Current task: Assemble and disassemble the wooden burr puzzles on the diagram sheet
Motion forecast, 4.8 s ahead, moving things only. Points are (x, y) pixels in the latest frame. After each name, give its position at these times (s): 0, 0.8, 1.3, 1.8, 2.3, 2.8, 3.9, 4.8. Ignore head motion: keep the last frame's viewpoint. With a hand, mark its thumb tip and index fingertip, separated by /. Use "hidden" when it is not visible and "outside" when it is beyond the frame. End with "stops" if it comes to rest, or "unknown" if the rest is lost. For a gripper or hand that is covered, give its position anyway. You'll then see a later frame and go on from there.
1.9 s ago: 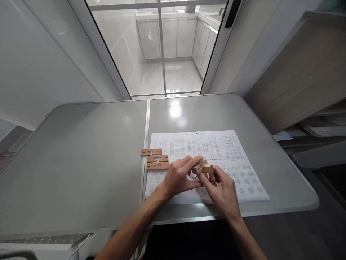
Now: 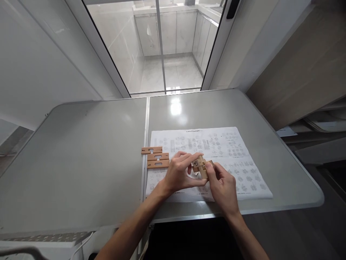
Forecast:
left hand: (202, 175)/(204, 156) (208, 177)/(204, 158) (205, 176)/(204, 158) (206, 177)/(206, 158) (208, 182)/(208, 158) stops
right hand: (207, 163)/(211, 179) (200, 169)/(212, 180) (208, 165)/(214, 180) (208, 167)/(216, 181) (212, 166)/(217, 179) (212, 162)/(220, 179) (212, 167)/(206, 165) (211, 167)/(205, 164)

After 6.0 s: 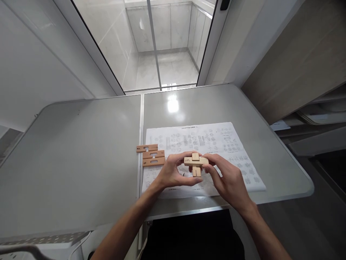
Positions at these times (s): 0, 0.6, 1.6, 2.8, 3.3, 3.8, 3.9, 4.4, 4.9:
light wooden burr puzzle: (196, 163) (197, 164) (190, 151) (197, 166) (200, 169) (197, 162) (198, 162) (196, 159) (200, 168)
light wooden key stick: hidden hidden (200, 161) (206, 165) (206, 169) (205, 163) (205, 163) (201, 161) hidden
left hand: (203, 183)/(202, 159) (204, 183)/(203, 161) (199, 166)/(192, 142) (203, 180)/(204, 157) (205, 182)/(206, 159) (203, 174)/(201, 153) (202, 172)/(200, 152) (202, 171)/(198, 151) (207, 189)/(207, 160)
right hand: (206, 164)/(200, 160) (206, 162)/(200, 160) (207, 163)/(205, 165) (211, 167)/(205, 164) (213, 173)/(204, 168) (204, 170)/(210, 160) (197, 169)/(202, 165) (199, 168)/(199, 168) (208, 167)/(203, 171)

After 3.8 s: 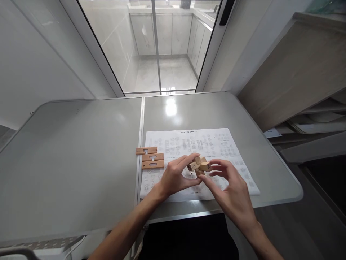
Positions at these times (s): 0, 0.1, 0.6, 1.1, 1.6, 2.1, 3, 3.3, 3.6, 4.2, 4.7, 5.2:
light wooden burr puzzle: (197, 166) (198, 166) (196, 163) (199, 172) (201, 182) (207, 164) (224, 136) stops
left hand: (202, 177)/(200, 157) (201, 176)/(200, 157) (201, 175)/(198, 156) (206, 193)/(207, 165) (207, 207)/(211, 175) (206, 182)/(203, 153) (196, 166)/(196, 166) (196, 166)/(197, 166) (196, 167)/(196, 167) (194, 169)/(197, 169) (161, 167)/(155, 148) (159, 168)/(155, 150)
right hand: (204, 174)/(209, 164) (197, 173)/(201, 169) (199, 172)/(198, 172) (207, 171)/(203, 175) (209, 177)/(211, 194) (216, 163)/(215, 181) (223, 134)/(222, 147) (212, 143)/(215, 159) (195, 163)/(196, 174) (194, 168)/(193, 177) stops

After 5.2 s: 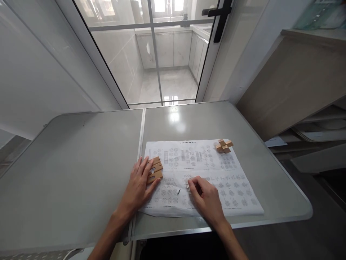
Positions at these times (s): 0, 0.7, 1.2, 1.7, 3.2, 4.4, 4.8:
brown notched wooden slat: (151, 163) (162, 175) (163, 179) (158, 178) (169, 188) stops
brown notched wooden slat: (155, 169) (165, 184) (159, 186) stops
brown slotted wooden slat: (155, 177) (167, 192) (169, 199) (168, 200) (180, 183) stops
left hand: (158, 179)/(154, 160) (158, 181)/(158, 173) (161, 183)/(159, 184) (156, 183)/(155, 184) (163, 193)/(165, 195) stops
right hand: (190, 182)/(192, 192) (190, 182)/(192, 192) (189, 183)/(191, 192) (172, 203)/(169, 196) (180, 191)/(175, 183) (179, 195)/(176, 176) (178, 196)/(176, 176)

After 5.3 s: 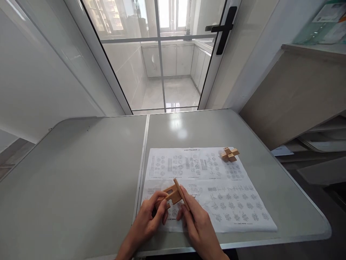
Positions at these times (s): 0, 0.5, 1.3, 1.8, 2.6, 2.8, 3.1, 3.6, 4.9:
brown notched wooden slat: (173, 197) (172, 198) (179, 200) (162, 189) (153, 185) (153, 185) (152, 185) (159, 185) (172, 188)
brown notched wooden slat: (169, 191) (169, 191) (169, 191) (169, 191) (171, 201) (183, 199) (201, 196) (191, 203) (178, 188)
brown slotted wooden slat: (181, 194) (177, 193) (178, 199) (161, 189) (152, 185) (152, 185) (152, 185) (159, 184) (167, 183)
left hand: (167, 201)/(170, 204) (171, 202)/(173, 204) (179, 204)/(180, 211) (159, 195)/(163, 197) (150, 190)/(151, 200) (150, 190)/(152, 198) (149, 190)/(152, 198) (158, 188)/(159, 193) (171, 190)/(171, 200)
right hand: (184, 205)/(180, 183) (183, 212)/(177, 188) (183, 209)/(175, 194) (182, 205)/(183, 182) (175, 201)/(175, 203) (183, 201)/(186, 203) (205, 193)/(201, 191) (194, 194)/(187, 198) (186, 193)/(176, 186)

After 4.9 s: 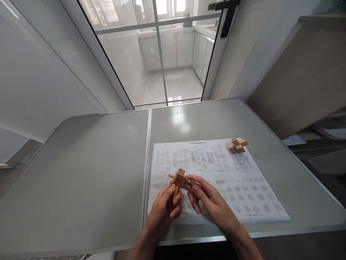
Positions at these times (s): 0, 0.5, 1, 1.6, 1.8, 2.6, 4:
brown notched wooden slat: (178, 182) (183, 184) (182, 187) (187, 193) (187, 192) (206, 186) (241, 157)
brown notched wooden slat: (185, 182) (185, 183) (183, 187) (187, 194) (186, 192) (203, 184) (242, 157)
brown slotted wooden slat: (172, 177) (176, 176) (185, 189) (187, 192) (187, 191) (207, 186) (243, 156)
left hand: (177, 184)/(177, 194) (180, 187)/(181, 199) (177, 188)/(177, 201) (181, 190)/(186, 180) (182, 189)/(186, 177) (171, 185)/(177, 181) (192, 196)/(195, 200)
right hand: (193, 186)/(182, 179) (194, 184)/(191, 184) (192, 190)/(188, 198) (195, 194)/(193, 203) (193, 192)/(193, 202) (210, 190)/(206, 202) (222, 185)/(218, 189)

